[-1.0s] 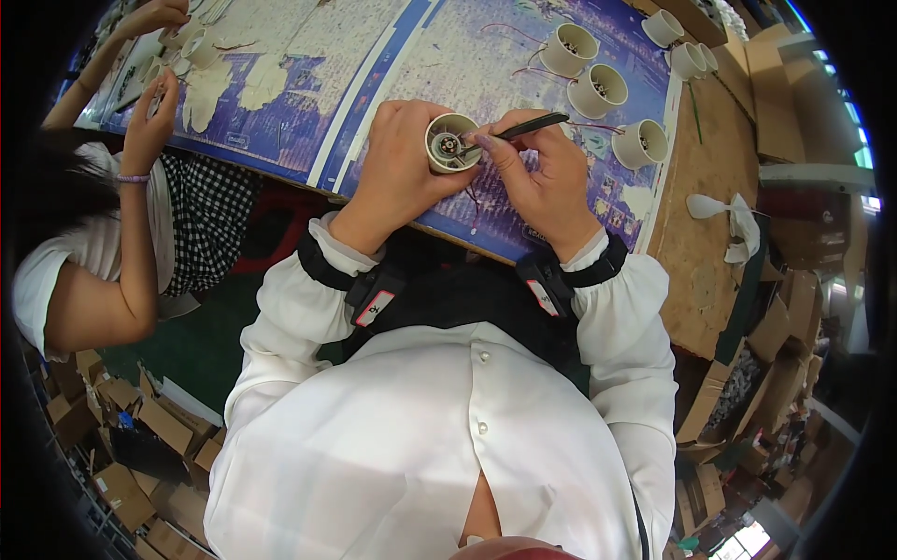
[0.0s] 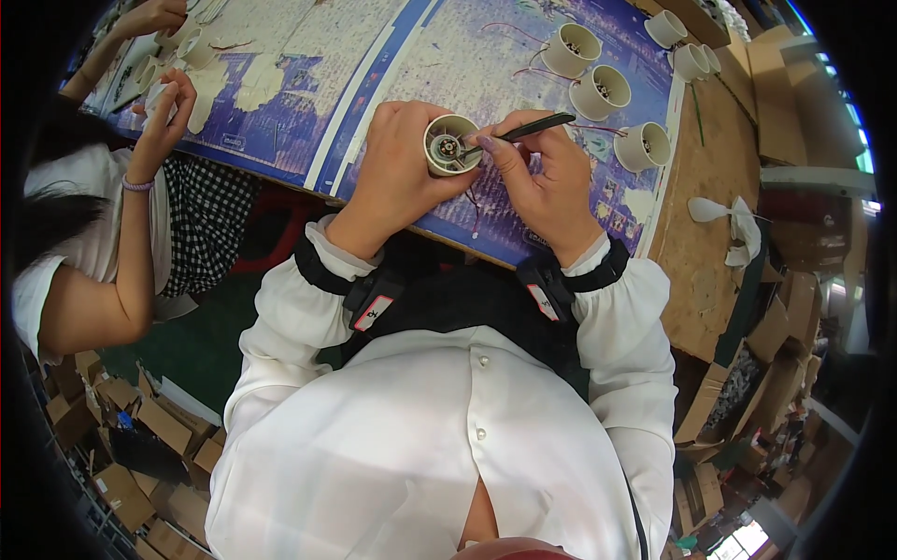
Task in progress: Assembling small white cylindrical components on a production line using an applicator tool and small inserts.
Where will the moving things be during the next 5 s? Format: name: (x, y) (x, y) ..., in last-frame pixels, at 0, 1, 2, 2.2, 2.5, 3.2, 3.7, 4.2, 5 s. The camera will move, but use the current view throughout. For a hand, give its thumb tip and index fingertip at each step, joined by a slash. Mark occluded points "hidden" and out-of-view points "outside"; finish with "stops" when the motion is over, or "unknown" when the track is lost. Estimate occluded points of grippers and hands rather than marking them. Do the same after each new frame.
white cylindrical housing with wires: (453, 146) (456, 149) (454, 150) (447, 140) (442, 123) (424, 112) (427, 113) (429, 120) (434, 127)
dark green tweezers: (520, 132) (515, 137) (509, 143) (570, 131) (586, 199) (579, 201) stops
small white glue applicator bottle: (706, 209) (706, 209) (706, 209) (706, 209) (706, 209) (706, 209) (687, 195) (591, 193) (587, 206)
left hand: (468, 171)/(454, 125) (465, 170)/(454, 124) (467, 168)/(453, 124) (463, 163)/(443, 120) (463, 143)/(434, 105) (455, 133)/(418, 99) (453, 133)/(422, 101) (461, 145)/(422, 104) (453, 159)/(424, 97)
right hand: (487, 143)/(493, 128) (484, 148)/(489, 135) (487, 152)/(494, 147) (534, 143)/(542, 140) (595, 211)/(599, 197) (705, 216)/(713, 215) (661, 189)/(671, 176) (582, 206)/(589, 182) (581, 214)/(588, 193)

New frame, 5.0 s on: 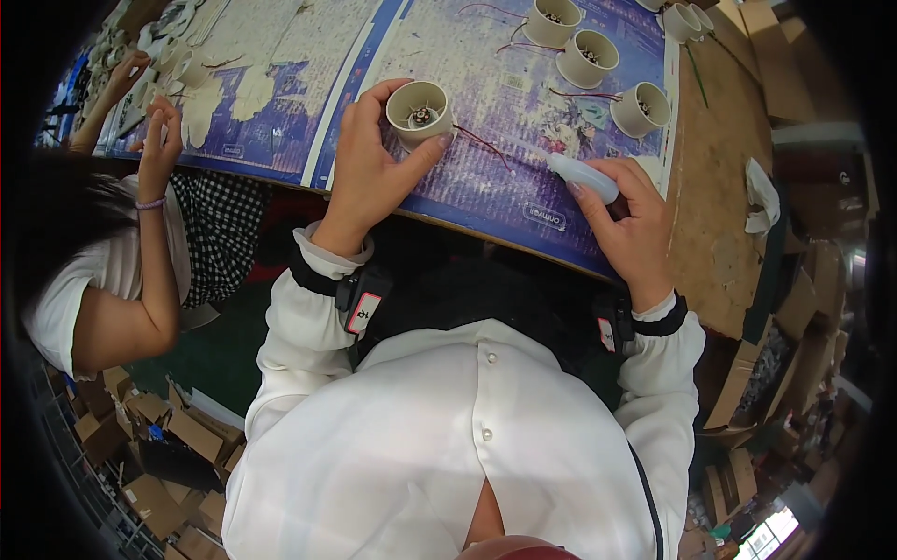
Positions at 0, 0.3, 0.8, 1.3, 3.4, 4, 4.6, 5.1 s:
white cylindrical housing with wires: (419, 115) (418, 114) (427, 123) (431, 128) (436, 132) (438, 131) (428, 128) (391, 106)
small white glue applicator bottle: (583, 176) (580, 177) (574, 178) (575, 179) (577, 173) (579, 173) (575, 172) (674, 178)
left hand: (441, 144)/(406, 87) (441, 143)/(405, 87) (448, 151)/(415, 95) (459, 155)/(421, 100) (464, 159)/(423, 103) (466, 160)/(424, 104) (458, 156)/(415, 101) (426, 129)/(387, 85)

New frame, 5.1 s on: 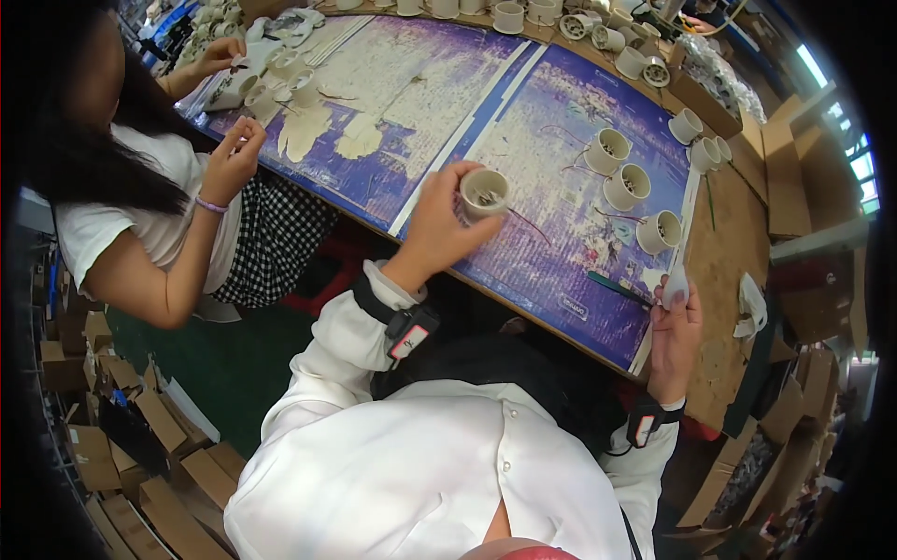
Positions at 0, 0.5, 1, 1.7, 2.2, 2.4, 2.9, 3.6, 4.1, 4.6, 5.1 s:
white cylindrical housing with wires: (482, 195) (353, 119) (383, 123) stops
white cylindrical housing with wires: (659, 231) (659, 231) (659, 231) (570, 219) (523, 213) (517, 219) (516, 229) (517, 219) (527, 225) stops
small white glue applicator bottle: (676, 287) (706, 293) (705, 283) stops
left hand: (499, 220)/(477, 175) (369, 131)/(337, 104) (378, 140)/(331, 109) (506, 229)/(513, 174) (523, 239)/(541, 182) (517, 241)/(530, 191) (519, 251)/(529, 204) (528, 253)/(531, 190) (531, 254)/(537, 193) stops
right hand: (672, 291)/(671, 271) (704, 294)/(704, 274) (712, 296)/(738, 299) (581, 235)/(573, 205) (561, 252)/(558, 231) (552, 258)/(553, 237) (548, 253)/(549, 241) (552, 251)/(550, 241) (557, 250)/(558, 234) (558, 247)/(560, 237) (556, 248)/(558, 244)

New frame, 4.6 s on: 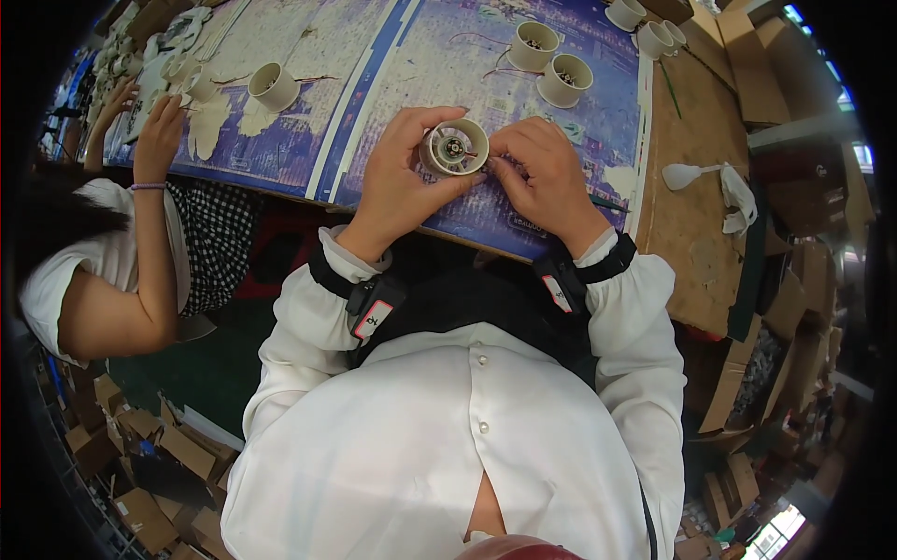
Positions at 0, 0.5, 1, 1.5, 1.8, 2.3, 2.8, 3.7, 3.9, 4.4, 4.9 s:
white cylindrical housing with wires: (455, 148) (454, 150) (444, 142) (436, 136) (437, 136) (437, 151) (448, 149) (469, 156) stops
dark green tweezers: (603, 202) (603, 202) (603, 202) (603, 202) (603, 202) (603, 202) (603, 202) (522, 122) (537, 90) (492, 120) (486, 121)
left hand: (473, 178)/(460, 116) (467, 179)/(457, 113) (469, 172)/(448, 106) (457, 151)/(442, 101) (456, 148)/(444, 98) (448, 174)/(452, 124) (468, 161)/(455, 123) (468, 173)/(465, 120) (469, 169)/(463, 120) unknown
right hand: (496, 160)/(494, 149) (493, 161)/(494, 157) (491, 164)/(492, 156) (483, 163)/(483, 147) (491, 166)/(485, 152) (491, 191)/(479, 177) (503, 195)/(488, 182) (517, 134)/(509, 117) (518, 117)/(519, 90) (482, 150)/(479, 129) (480, 149)/(475, 134)

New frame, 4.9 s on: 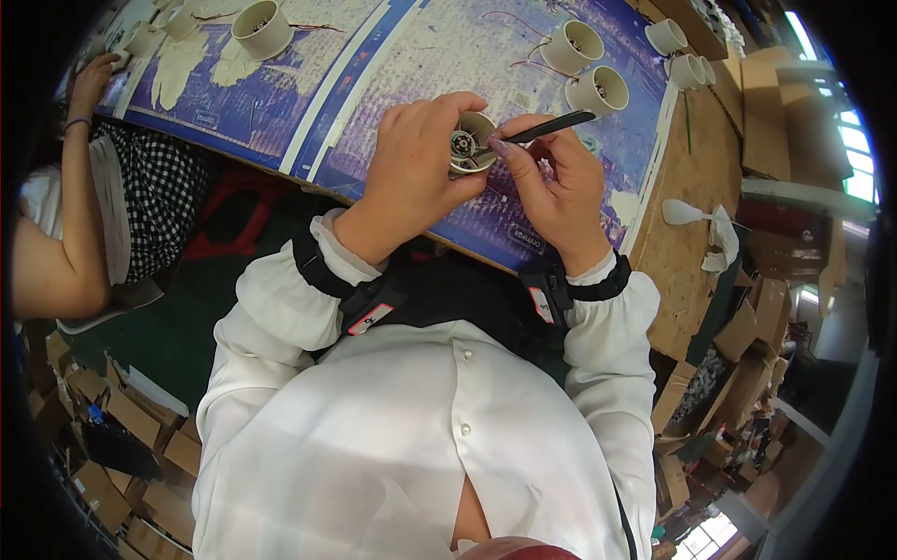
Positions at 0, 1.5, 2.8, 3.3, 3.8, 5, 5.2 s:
white cylindrical housing with wires: (471, 143) (471, 144) (467, 144) (472, 146) (471, 146) (441, 125) (436, 121)
dark green tweezers: (537, 132) (540, 137) (521, 145) (534, 148) (531, 147) (627, 216) (625, 222)
left hand: (476, 171)/(484, 106) (479, 166)/(479, 110) (475, 167)/(477, 110) (472, 174)/(481, 111) (474, 168)/(480, 111) (461, 146)/(449, 92) (459, 143)/(445, 88)
right hand: (502, 149)/(501, 131) (500, 149)/(503, 132) (492, 153)/(490, 139) (499, 155)/(499, 142) (500, 153)/(498, 139) (633, 237)/(640, 226) (641, 245)/(656, 238)

